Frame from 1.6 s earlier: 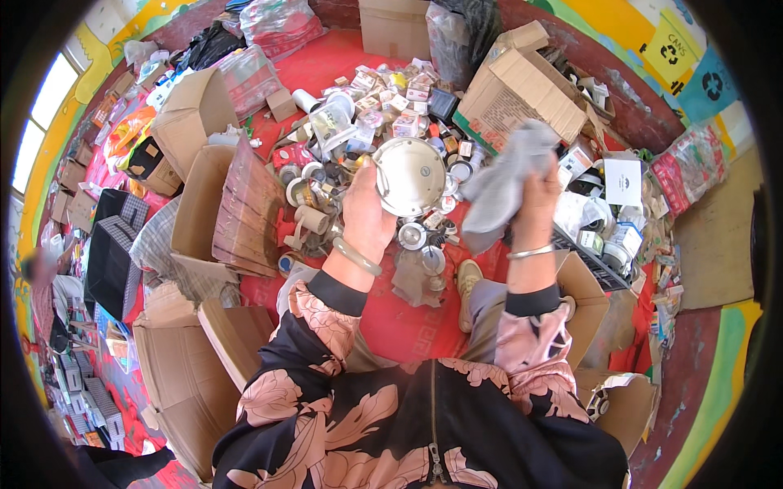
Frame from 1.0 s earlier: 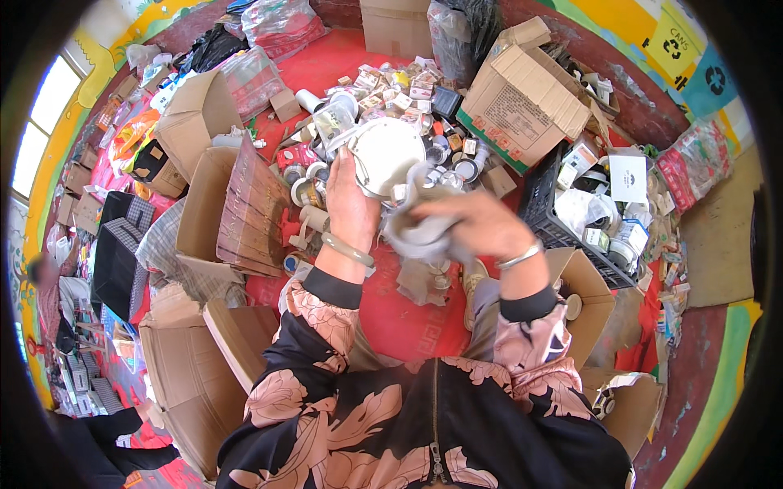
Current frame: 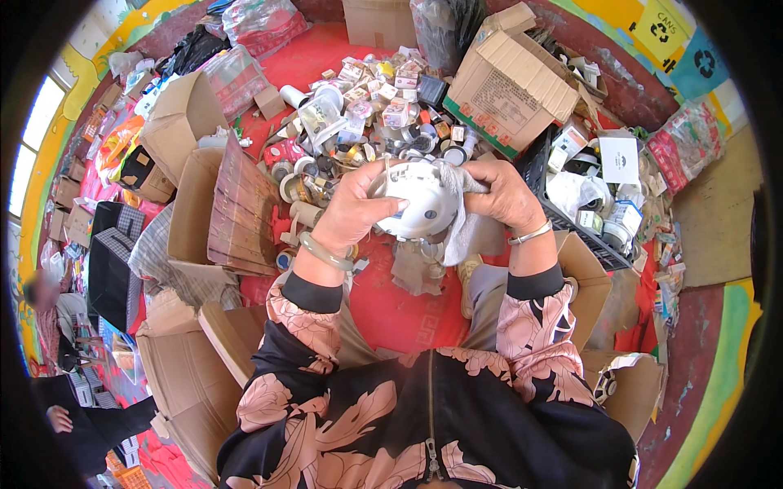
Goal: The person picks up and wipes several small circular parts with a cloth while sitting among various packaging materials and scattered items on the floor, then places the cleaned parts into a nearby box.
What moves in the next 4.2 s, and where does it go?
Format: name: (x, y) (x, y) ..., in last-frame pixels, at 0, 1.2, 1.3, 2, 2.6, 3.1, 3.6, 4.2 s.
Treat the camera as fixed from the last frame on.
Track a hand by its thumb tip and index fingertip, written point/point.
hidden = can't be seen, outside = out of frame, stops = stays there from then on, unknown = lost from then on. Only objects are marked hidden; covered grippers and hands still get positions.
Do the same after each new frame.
round white light fixture: (415, 199) (411, 205) (407, 198) (390, 171) (377, 146) (395, 146) (369, 155) hidden
gray wiping cloth: (462, 210) (448, 215) (443, 209) (434, 211) (403, 215) (424, 167) (466, 181) (389, 202)
left hand: (405, 204)/(412, 167) (411, 202)/(414, 172) (403, 190)/(401, 161) (370, 163)/(362, 138) (351, 145)/(353, 129) (364, 162)/(395, 135) (300, 148)/(365, 117) (371, 157)/(401, 140)
right hand: (461, 199)/(451, 186) (444, 182)/(438, 182) (444, 176)/(437, 178) (437, 178)/(424, 169) (416, 177)/(404, 165) (425, 185)/(432, 169) (494, 148)/(488, 126) (409, 156)/(407, 105)

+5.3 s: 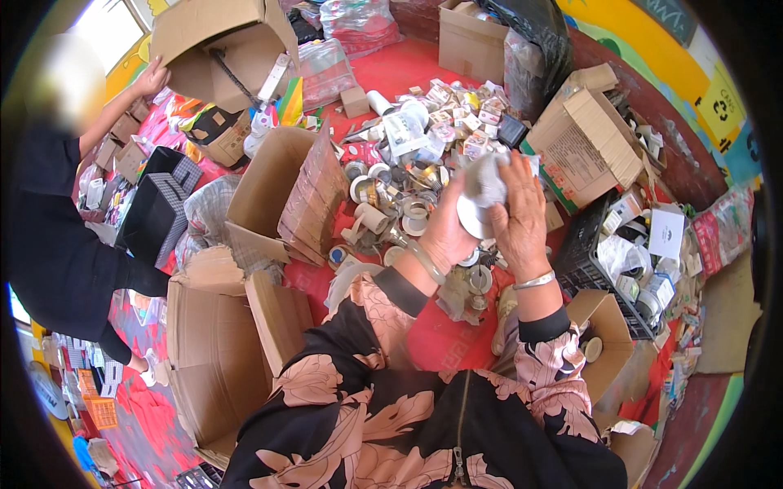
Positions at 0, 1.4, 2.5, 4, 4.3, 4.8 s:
round white light fixture: (480, 208) (478, 204) (465, 181) (494, 218) (495, 251) (506, 183)
gray wiping cloth: (488, 183) (528, 184) (479, 184) (537, 237) (526, 247) (523, 221)
left hand: (456, 167)/(493, 162) (455, 174)/(492, 169) (434, 166)/(470, 156) (494, 233)/(502, 208) (495, 257)/(502, 238) (464, 184)/(489, 179)
right hand: (488, 200)/(504, 164) (492, 199)/(493, 162) (473, 212)/(476, 176) (534, 219)/(535, 202) (526, 241)/(519, 217) (534, 216)/(544, 191)

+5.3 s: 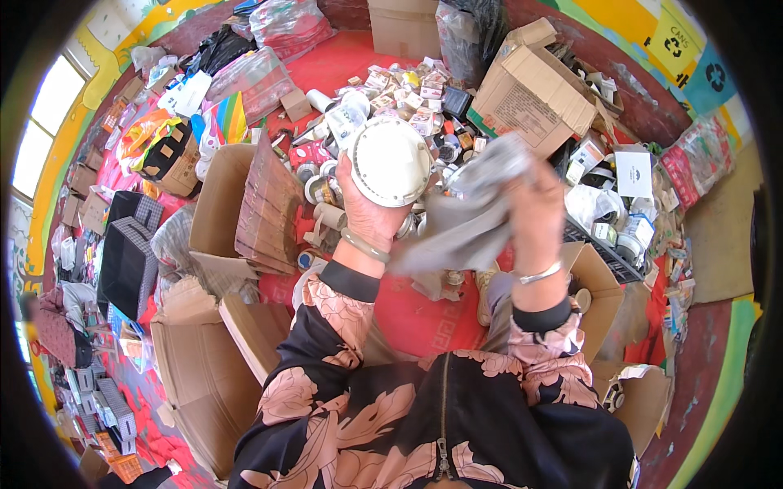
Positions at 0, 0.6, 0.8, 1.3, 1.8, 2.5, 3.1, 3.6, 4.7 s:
round white light fixture: (390, 161) (427, 185) (432, 185) (439, 202) (429, 185) (414, 179) (402, 169) (380, 156) (389, 161)
gray wiping cloth: (471, 208) (462, 186) (502, 202) (477, 208) (475, 218) (460, 217) (415, 160) (534, 206) (442, 237)
left hand: (336, 149)/(387, 122) (403, 183)/(440, 153) (400, 187)/(441, 159) (426, 202)/(459, 173) (392, 188)/(438, 151) (371, 163)/(414, 137) (364, 148)/(404, 137) (326, 143)/(390, 114) (336, 147)/(390, 116)
right hand: (501, 173)/(498, 161) (467, 168)/(467, 143) (543, 142)/(546, 128) (482, 183)/(471, 176) (496, 178)/(484, 159) (473, 174)/(463, 152) (424, 184)/(414, 159) (562, 149)/(556, 126) (436, 184)/(440, 185)

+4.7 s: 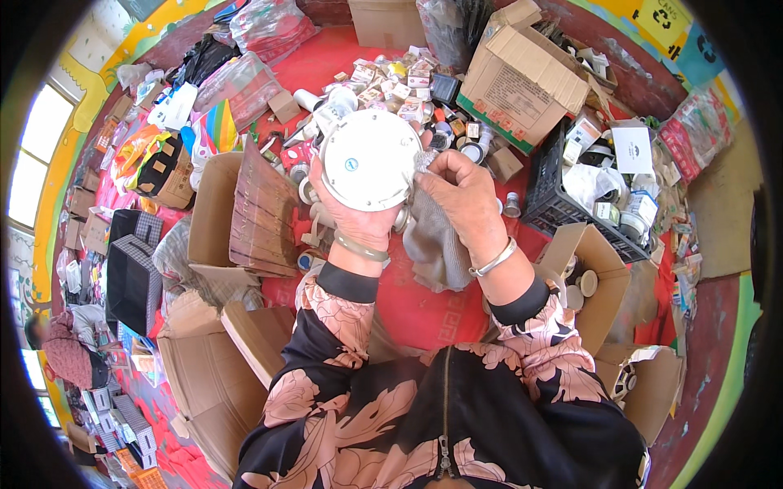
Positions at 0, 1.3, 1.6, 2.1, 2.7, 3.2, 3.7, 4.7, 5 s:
round white light fixture: (371, 159) (381, 166) (369, 163) (361, 163) (395, 162) (408, 167) (430, 198) (409, 169) (402, 172)
gray wiping cloth: (433, 232) (434, 217) (436, 221) (456, 216) (456, 220) (461, 221) (480, 220) (413, 162) (420, 167)
left hand: (314, 150)/(368, 112) (334, 151)/(374, 123) (321, 151)/(363, 118) (301, 156)/(356, 112) (367, 161)/(381, 133) (398, 174)/(397, 130) (420, 198)/(434, 156) (368, 149)/(396, 126) (360, 153)/(396, 152)
right hand: (423, 178)/(427, 178) (438, 172)/(435, 166) (434, 184)/(429, 180) (450, 169)/(442, 164) (450, 174)/(451, 169) (459, 176)/(464, 171) (478, 172)/(485, 164) (419, 191)/(414, 154) (398, 219)/(374, 188)

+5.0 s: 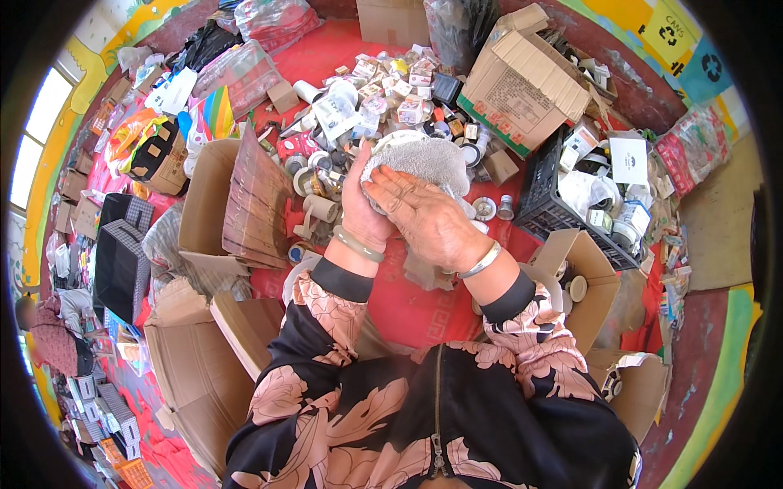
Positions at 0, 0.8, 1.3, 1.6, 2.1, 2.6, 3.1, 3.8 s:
round white light fixture: (406, 166) (423, 153) (401, 139) (420, 146) (425, 181) (430, 190) (434, 195) (408, 165)
gray wiping cloth: (425, 163) (567, 169) (463, 212) (466, 223) (492, 230) (496, 230) (492, 239) (470, 238)
left hand: (365, 145)/(401, 147) (394, 146)/(404, 126) (369, 143)/(378, 124) (396, 154)/(396, 126) (417, 169)/(415, 149) (430, 185)/(428, 170) (438, 199)/(437, 186) (395, 161)/(391, 141)
right hand: (400, 213)/(378, 180) (629, 157)/(606, 128) (467, 156)/(465, 148) (459, 167)/(465, 153) (473, 182)/(472, 170) (476, 176)/(476, 168) (469, 189)/(465, 176) (454, 185)/(448, 172)

